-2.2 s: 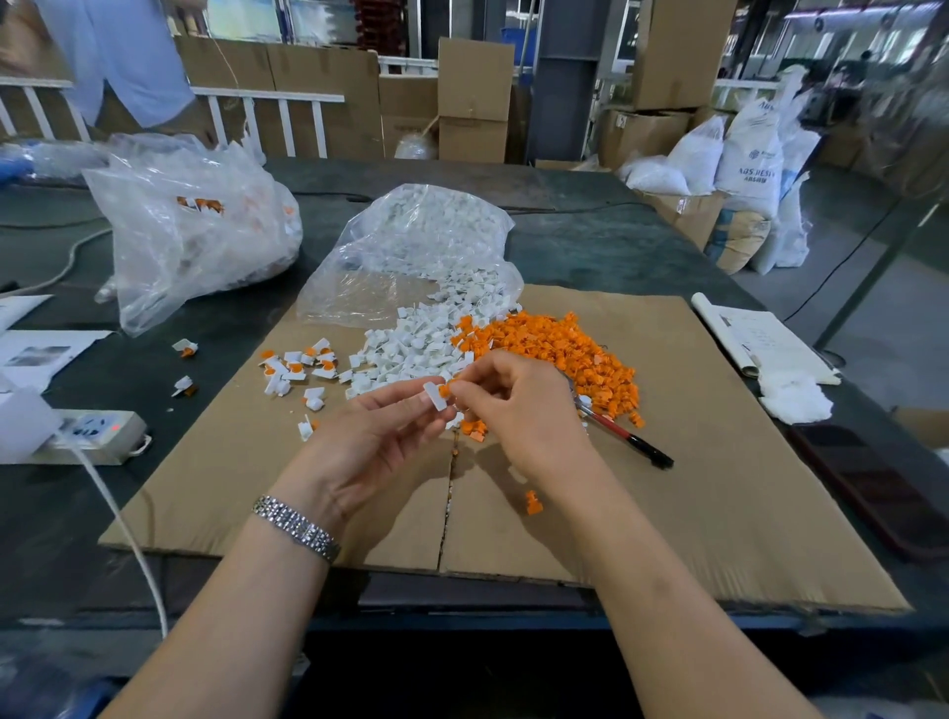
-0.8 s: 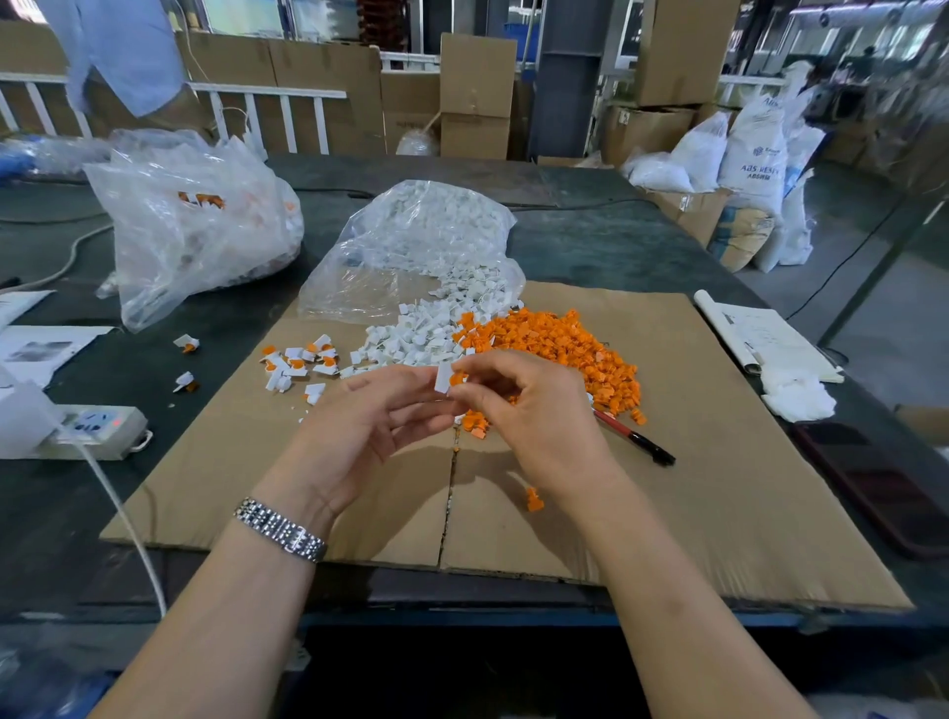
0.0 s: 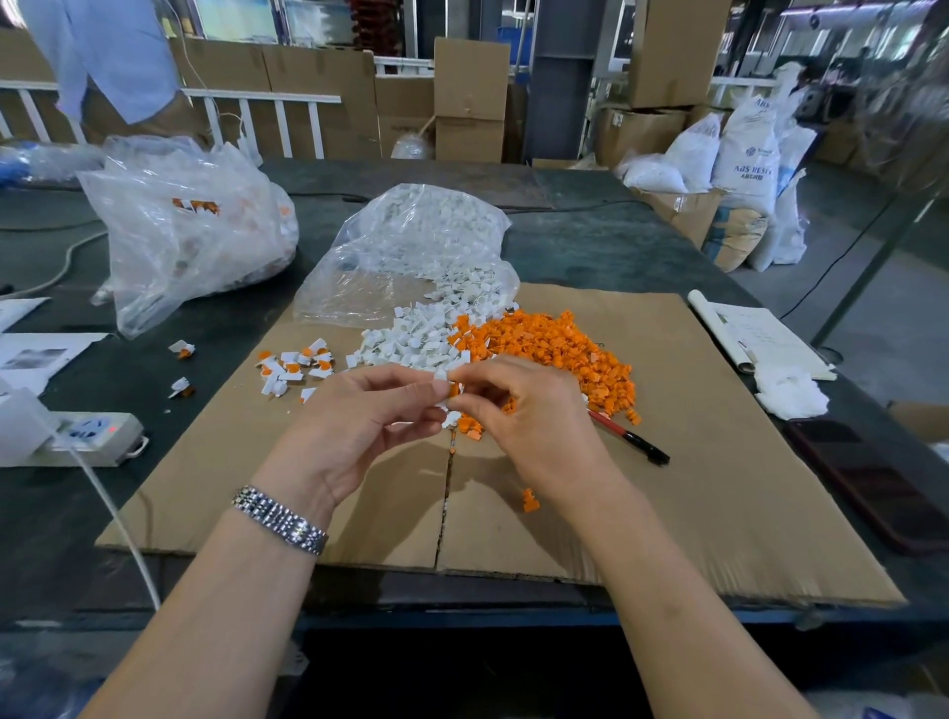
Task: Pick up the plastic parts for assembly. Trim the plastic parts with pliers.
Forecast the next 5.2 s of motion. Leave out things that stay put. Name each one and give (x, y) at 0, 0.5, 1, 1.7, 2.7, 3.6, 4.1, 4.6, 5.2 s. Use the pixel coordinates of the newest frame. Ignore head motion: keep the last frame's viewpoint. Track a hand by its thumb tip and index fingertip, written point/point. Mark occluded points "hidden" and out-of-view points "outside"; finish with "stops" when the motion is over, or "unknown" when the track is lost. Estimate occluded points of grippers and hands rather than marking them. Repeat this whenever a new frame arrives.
pliers with red and black handles: (603, 422) (603, 422) (588, 417) (466, 423) (519, 410) (606, 419) stops
small white and orange plastic part: (446, 384) (435, 389) (431, 374) (414, 355) (422, 372) hidden hidden hidden hidden
small white plastic part: hidden hidden hidden hidden hidden hidden (414, 421) (441, 399) (442, 385)
left hand: (451, 394)/(445, 390) (438, 393)/(429, 383) (433, 379)/(427, 374) (416, 356)/(404, 352) (414, 366)/(415, 369) (404, 407)/(395, 397) (427, 418)/(418, 411) (430, 400)/(435, 402) (438, 399)/(444, 389)
right hand: (453, 396)/(453, 376) (512, 379)/(533, 353) (563, 398)/(586, 416) (445, 407)/(452, 440) (488, 376)/(501, 421) (511, 406)/(526, 397) (503, 404)/(516, 410) (472, 387)/(470, 387) (458, 388)/(451, 391)

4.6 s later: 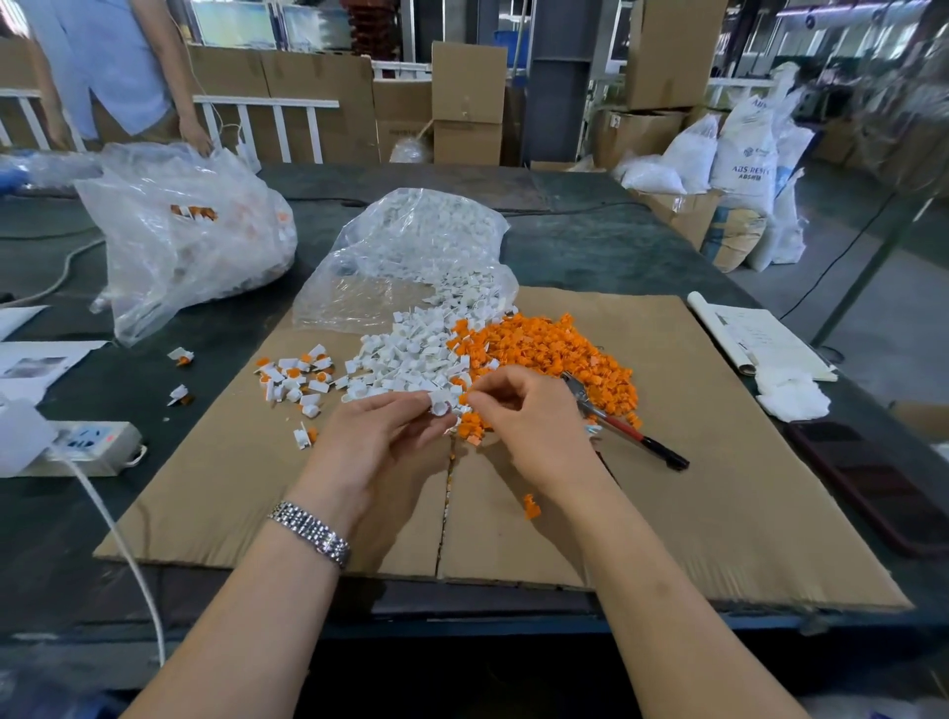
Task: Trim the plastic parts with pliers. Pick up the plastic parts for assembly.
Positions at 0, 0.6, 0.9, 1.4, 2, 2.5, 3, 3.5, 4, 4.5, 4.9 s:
pliers with red and black handles: (605, 424) (605, 424) (605, 424) (605, 424) (605, 424) (605, 424) (605, 424) (605, 424) (605, 424) (598, 431) (563, 415)
small white plastic part: (440, 405) (442, 390) (450, 397) (439, 392) (442, 396) (440, 397) (437, 397) (438, 397) (438, 393) (428, 386) (422, 377)
small orange plastic part: (464, 397) (450, 398) (457, 388) (453, 390) (455, 395) (451, 402) (451, 401) (449, 401) (451, 394) (439, 391) (433, 380)
left hand: (430, 405)/(435, 407) (438, 405)/(444, 394) (453, 410)/(452, 389) (440, 409)/(449, 384) (441, 404)/(453, 386) (443, 405)/(445, 401) (446, 413)/(439, 403) (439, 404)/(444, 399) (449, 405)/(442, 395) (438, 397)/(428, 385) (433, 384)/(424, 376)
right hand: (472, 392)/(470, 392) (458, 393)/(451, 396) (455, 383)/(462, 391) (452, 397)/(447, 374) (456, 404)/(453, 379) (458, 408)/(450, 388) (453, 410)/(449, 381) (455, 407)/(450, 381) (470, 404)/(470, 375) (561, 437)/(598, 426) (534, 405)/(533, 430)

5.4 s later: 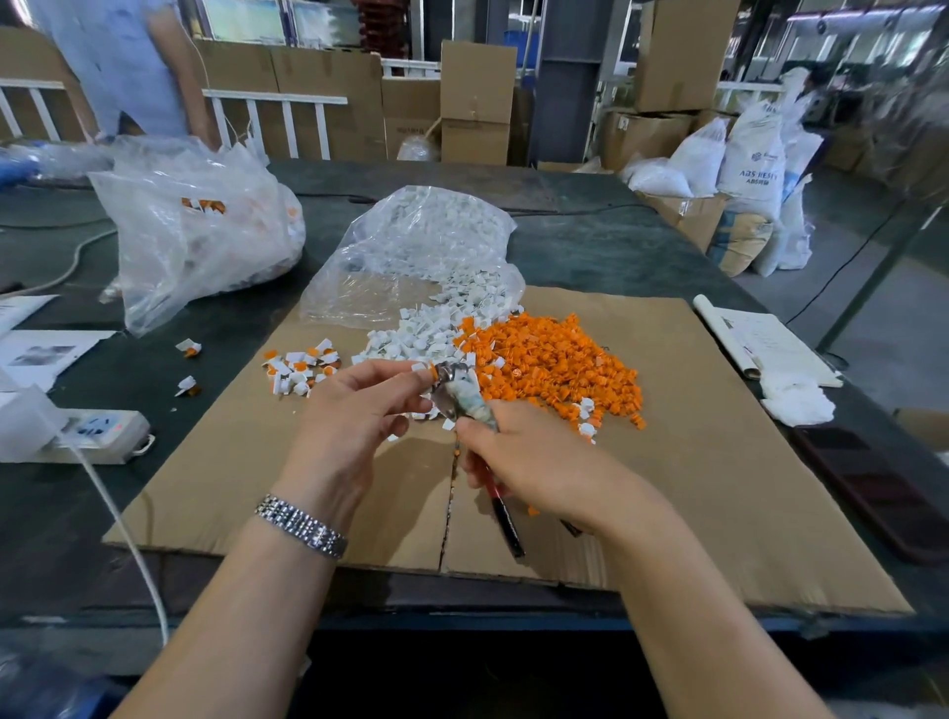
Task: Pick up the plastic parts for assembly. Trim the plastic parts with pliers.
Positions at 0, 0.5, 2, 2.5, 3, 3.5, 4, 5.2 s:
pliers with red and black handles: (486, 442) (481, 441) (630, 426) stops
small white plastic part: (423, 371) (425, 381) (269, 439) stops
small orange plastic part: (433, 372) (435, 381) (266, 449) stops
small white plastic part: hidden hidden hidden (443, 402) (464, 390) (468, 392) (465, 383) (475, 381)
left hand: (430, 377)/(424, 374) (428, 390)/(424, 384) (434, 417)/(430, 412) (440, 405)/(440, 397) (456, 403)/(461, 387) (461, 409)/(466, 388) (466, 395)/(463, 372) (469, 399)/(473, 390)
right hand: (454, 418)/(463, 453) (438, 415)/(468, 446) (484, 416)/(496, 404) (520, 421)/(510, 410) (487, 387)/(486, 382) (478, 391)/(474, 385) (483, 383)/(477, 377) (492, 398)/(486, 389)

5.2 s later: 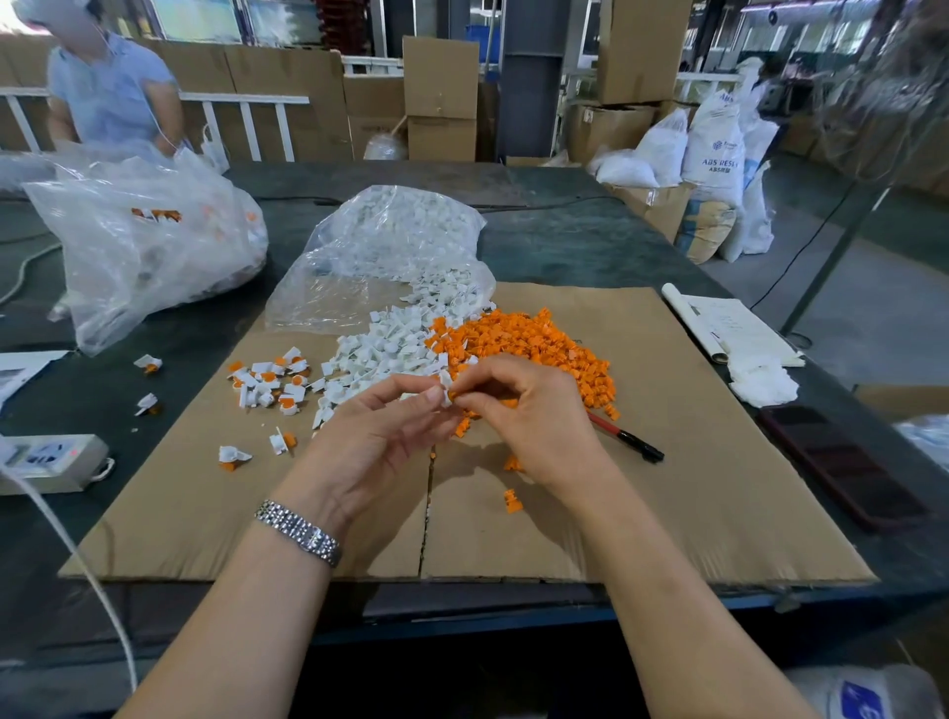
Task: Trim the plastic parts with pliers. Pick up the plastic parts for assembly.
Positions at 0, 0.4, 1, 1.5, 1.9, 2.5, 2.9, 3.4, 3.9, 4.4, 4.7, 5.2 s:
pliers with red and black handles: (596, 422) (596, 422) (596, 422) (596, 422) (596, 422) (596, 422) (596, 422) (583, 413) (491, 434) (481, 440) stops
small white plastic part: (445, 383) (443, 394) (447, 391) (448, 393) (450, 402) (449, 412) (444, 420) (437, 412) (435, 379) (428, 386) (427, 390) (421, 392)
small orange plastic part: (451, 391) (452, 394) (462, 388) (461, 397) (462, 407) (461, 415) (456, 416) (446, 406) (441, 375) (434, 380) (433, 385) (424, 384)
left hand: (440, 401)/(443, 391) (451, 411)/(447, 383) (454, 413)/(451, 386) (450, 402)/(450, 397) (457, 417)/(451, 415) (457, 426)/(451, 421) (454, 424)/(446, 420) (445, 412)/(441, 409) (434, 381)/(428, 380) (425, 387)/(424, 387) (427, 393)/(424, 393) (419, 384)/(415, 389)
right hand: (463, 398)/(456, 389) (458, 392)/(456, 387) (461, 405)/(457, 375) (462, 409)/(461, 387) (460, 421)/(459, 398) (459, 427)/(456, 403) (480, 416)/(483, 383) (554, 408)/(580, 409) (471, 430)/(474, 456) (442, 421)/(455, 449) (443, 428)/(462, 467) (437, 429)/(459, 482)

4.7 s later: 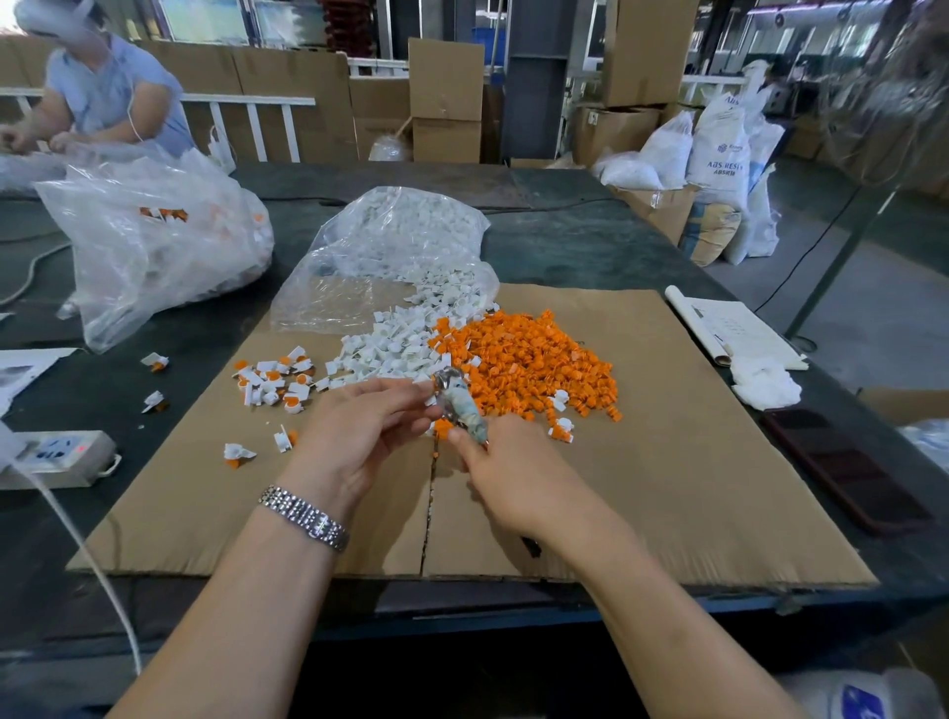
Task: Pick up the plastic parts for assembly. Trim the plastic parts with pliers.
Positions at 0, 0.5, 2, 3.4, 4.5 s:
pliers with red and black handles: (482, 440) (483, 443) (568, 424) (583, 429) (583, 429)
small white plastic part: (432, 388) (425, 390) (388, 413) hidden hidden
small orange plastic part: (437, 384) (428, 383) (394, 407) hidden hidden
left hand: (431, 392)/(428, 392) (424, 383)/(419, 388) (388, 402)/(382, 403) (419, 412)/(429, 396) (435, 414)/(449, 396)
right hand: (446, 426)/(465, 466) (441, 427)/(462, 480) (529, 418)/(571, 402) (468, 398)/(464, 399) (457, 396)/(457, 400)

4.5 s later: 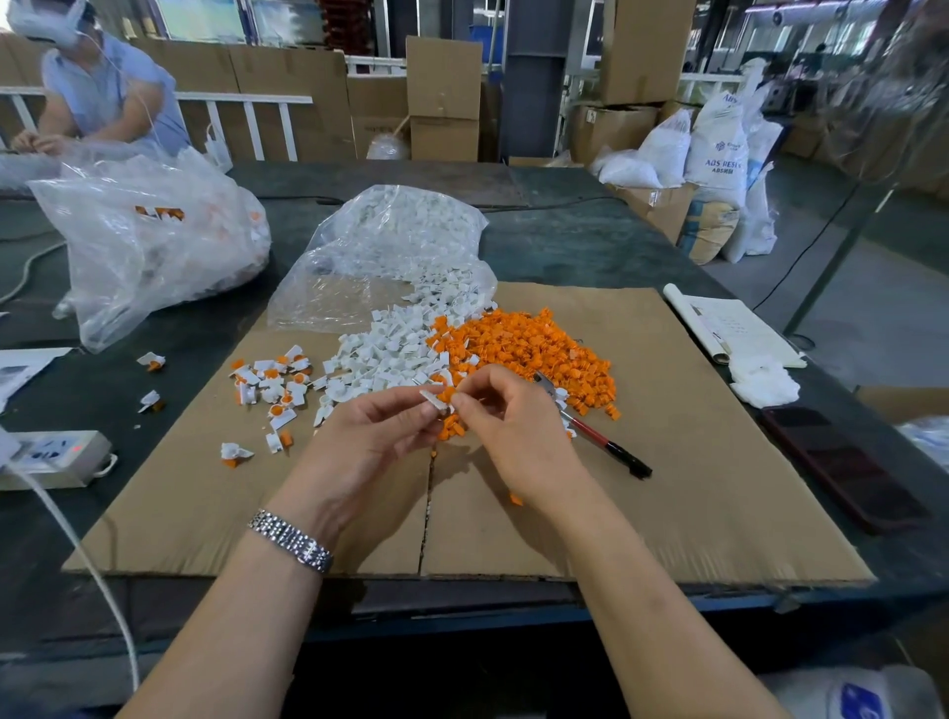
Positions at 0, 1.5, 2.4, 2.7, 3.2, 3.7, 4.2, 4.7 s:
pliers with red and black handles: (581, 428) (581, 428) (562, 412) (479, 435) (470, 445) (466, 449) (466, 435) (560, 417)
small white plastic part: (434, 400) (432, 415) (413, 387) (411, 364) (410, 372) (410, 385) (420, 387) hidden
small orange plastic part: (448, 396) (444, 418) (423, 389) (423, 365) (420, 373) (420, 388) (425, 381) hidden
left hand: (432, 413)/(446, 396) (434, 428)/(435, 421) (420, 391)/(416, 386) (419, 367)/(411, 364) (415, 377)/(412, 377) (416, 393)/(413, 394) (418, 384)/(418, 386) (318, 395)/(306, 372)
right hand: (455, 396)/(455, 399) (445, 429)/(441, 410) (533, 401)/(545, 418) (451, 427)/(450, 447) (424, 414)/(445, 451) (423, 421)/(450, 466) (417, 400)/(457, 451) (517, 411)/(558, 395)

